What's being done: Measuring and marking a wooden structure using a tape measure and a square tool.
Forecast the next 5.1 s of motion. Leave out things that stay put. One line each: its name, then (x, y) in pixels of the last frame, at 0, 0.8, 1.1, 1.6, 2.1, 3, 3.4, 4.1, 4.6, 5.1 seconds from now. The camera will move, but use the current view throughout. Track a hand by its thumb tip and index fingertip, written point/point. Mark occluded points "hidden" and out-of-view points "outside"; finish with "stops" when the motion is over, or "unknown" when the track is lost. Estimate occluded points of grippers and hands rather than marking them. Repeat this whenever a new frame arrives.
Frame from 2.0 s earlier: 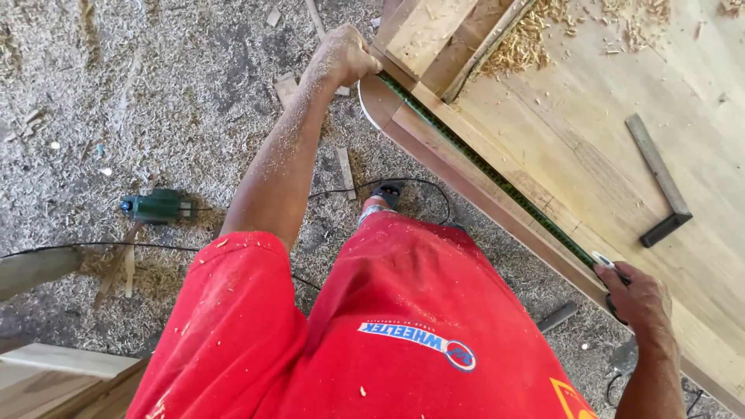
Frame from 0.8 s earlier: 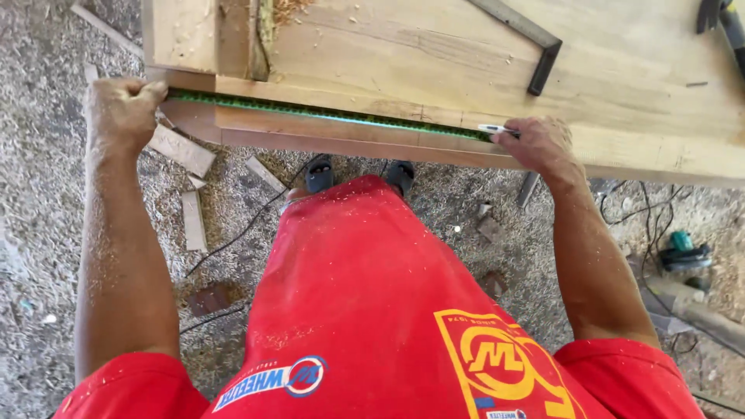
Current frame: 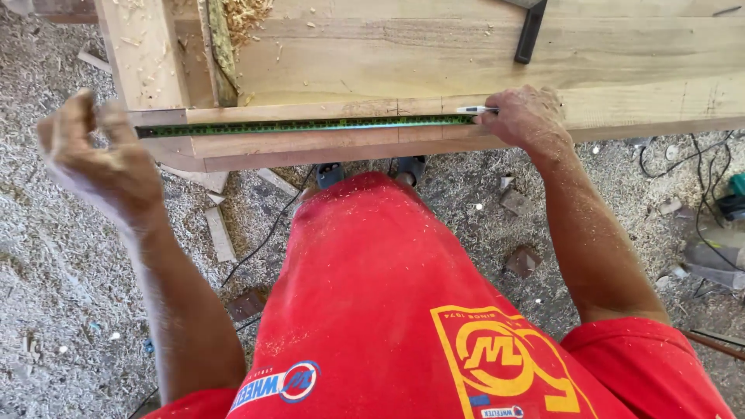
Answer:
black tape measure with green blade: (320, 125) (332, 121) (347, 130) (352, 166) (352, 144) (299, 156) (269, 161) (278, 169) stops
white pen: (475, 111) (489, 112) (521, 110) (521, 134) (525, 129) (501, 122) (460, 122) (403, 135) stops
left hand: (100, 124)/(100, 104) (464, 149)/(477, 107) (484, 151)/(497, 112) (476, 204)/(475, 171) (469, 202)/(462, 171) (440, 185)/(449, 149) (418, 181)/(431, 146) (413, 185)/(421, 153) (410, 187)/(417, 157) (411, 188)/(415, 158)
right hand: (477, 123)/(489, 118) (490, 122)/(495, 117) (525, 116)/(535, 117) (512, 149)/(523, 145) (509, 143)/(518, 138) (477, 138)/(501, 138) (445, 139)/(468, 139) (378, 145)/(380, 142) stops

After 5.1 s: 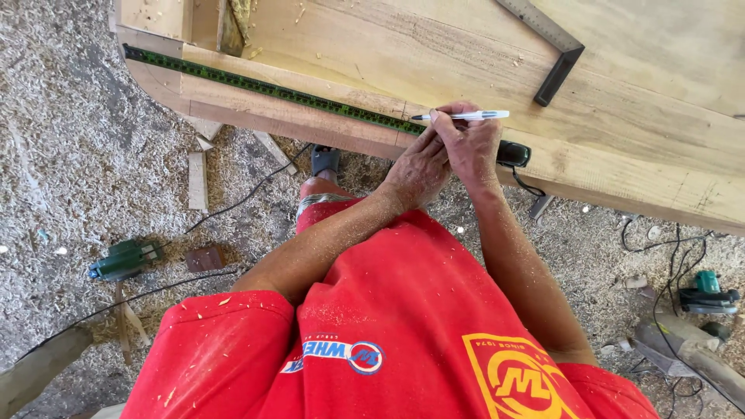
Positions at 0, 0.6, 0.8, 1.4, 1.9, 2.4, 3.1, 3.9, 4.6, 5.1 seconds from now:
black tape measure with green blade: (332, 106) (337, 109) (416, 150) (433, 56) (492, 86) stops
white pen: (463, 115) (504, 137) (511, 167) (448, 32) (493, 27) (645, 107) (409, 149) (408, 159) (402, 150) (414, 183)
metal try square with black handle: (549, 29) (549, 29) (549, 29) (549, 29) (466, 6) (619, 88) (431, 105) (424, 107) (455, 140) (416, 126)
left hand: (445, 175)/(457, 145) (438, 166)/(462, 133) (395, 150)/(401, 128) (383, 79)/(381, 40) (189, 159)/(181, 141) (278, 148)/(270, 121) (348, 175)/(395, 118) (345, 166)/(381, 122) (334, 175)/(378, 133) (333, 166)/(371, 118)
right hand: (437, 115)/(438, 113) (478, 164)/(501, 134) (481, 189)/(487, 162) (419, 64)/(433, 32) (457, 47)/(478, 68) (595, 95)/(631, 89) (382, 142)/(373, 151) (382, 147)/(379, 159) (406, 136)/(411, 124) (387, 171)/(380, 164)

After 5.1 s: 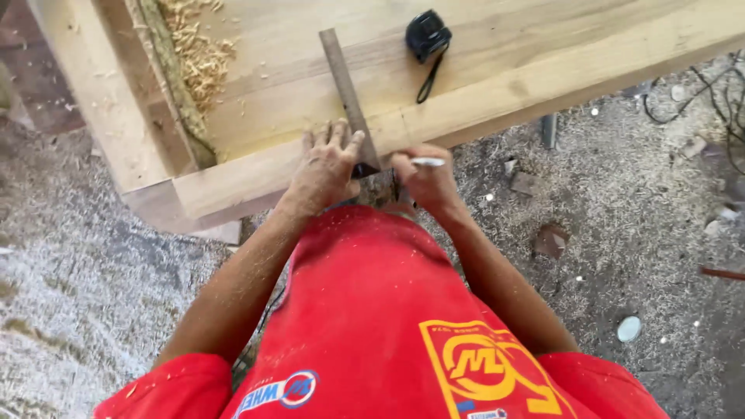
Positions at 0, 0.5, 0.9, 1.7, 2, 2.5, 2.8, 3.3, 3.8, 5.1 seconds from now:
white pen: (423, 162) (391, 176) (406, 167) (426, 138) (417, 138) (455, 128) (457, 142) (410, 146) (404, 170) (531, 163)
metal try square with black handle: (355, 116) (341, 114) (368, 104) (372, 113) (367, 116) (365, 115) (354, 115) (331, 146) (189, 215) (336, 137)
left hand: (349, 187)/(356, 130) (342, 195)/(345, 141) (362, 188)/(371, 136) (367, 187)/(376, 135) (362, 190)/(371, 136) (360, 189)/(367, 138) (395, 176)/(359, 138) (314, 184)/(281, 146) (224, 239)/(210, 210) (322, 148)/(319, 131)
right hand: (392, 165)/(385, 163) (368, 162)/(364, 150) (399, 160)/(394, 150) (407, 132)/(400, 121) (398, 135)/(390, 124) (434, 108)/(428, 101) (429, 133)/(428, 125) (384, 143)/(381, 137) (378, 149)/(378, 151) (502, 147)/(497, 145)

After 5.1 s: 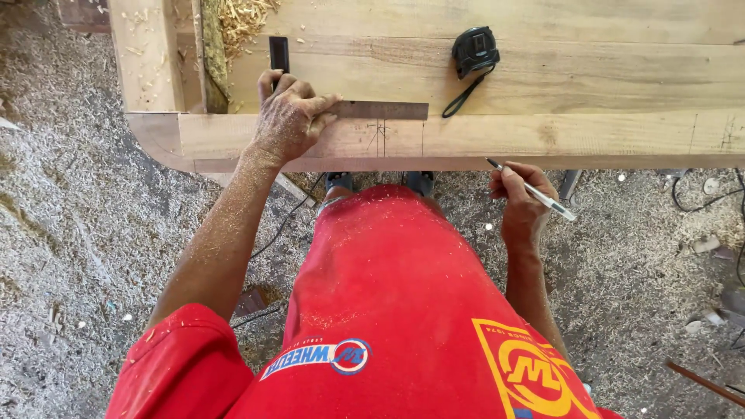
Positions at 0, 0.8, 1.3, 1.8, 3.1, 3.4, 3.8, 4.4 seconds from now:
white pen: (534, 192) (466, 152) (459, 152) (456, 151) (512, 167) (529, 231) (618, 247) (652, 239)
metal try square with black handle: (352, 109) (352, 112) (352, 111) (353, 111) (355, 99) (436, 103) (568, 113) (609, 120)
left hand: (333, 117)/(334, 99) (332, 119)/(334, 101) (334, 119)/(333, 100) (333, 119)/(334, 100) (332, 110)/(333, 92) (408, 112)/(409, 91) (543, 127)/(549, 106) (587, 131)/(596, 110)
right hand: (511, 168)/(506, 165) (445, 134)/(446, 129) (442, 136)/(443, 129) (439, 135)/(440, 128) (488, 140)/(488, 138) (526, 199)/(530, 197) (616, 220)/(618, 218) (650, 215)/(651, 213)

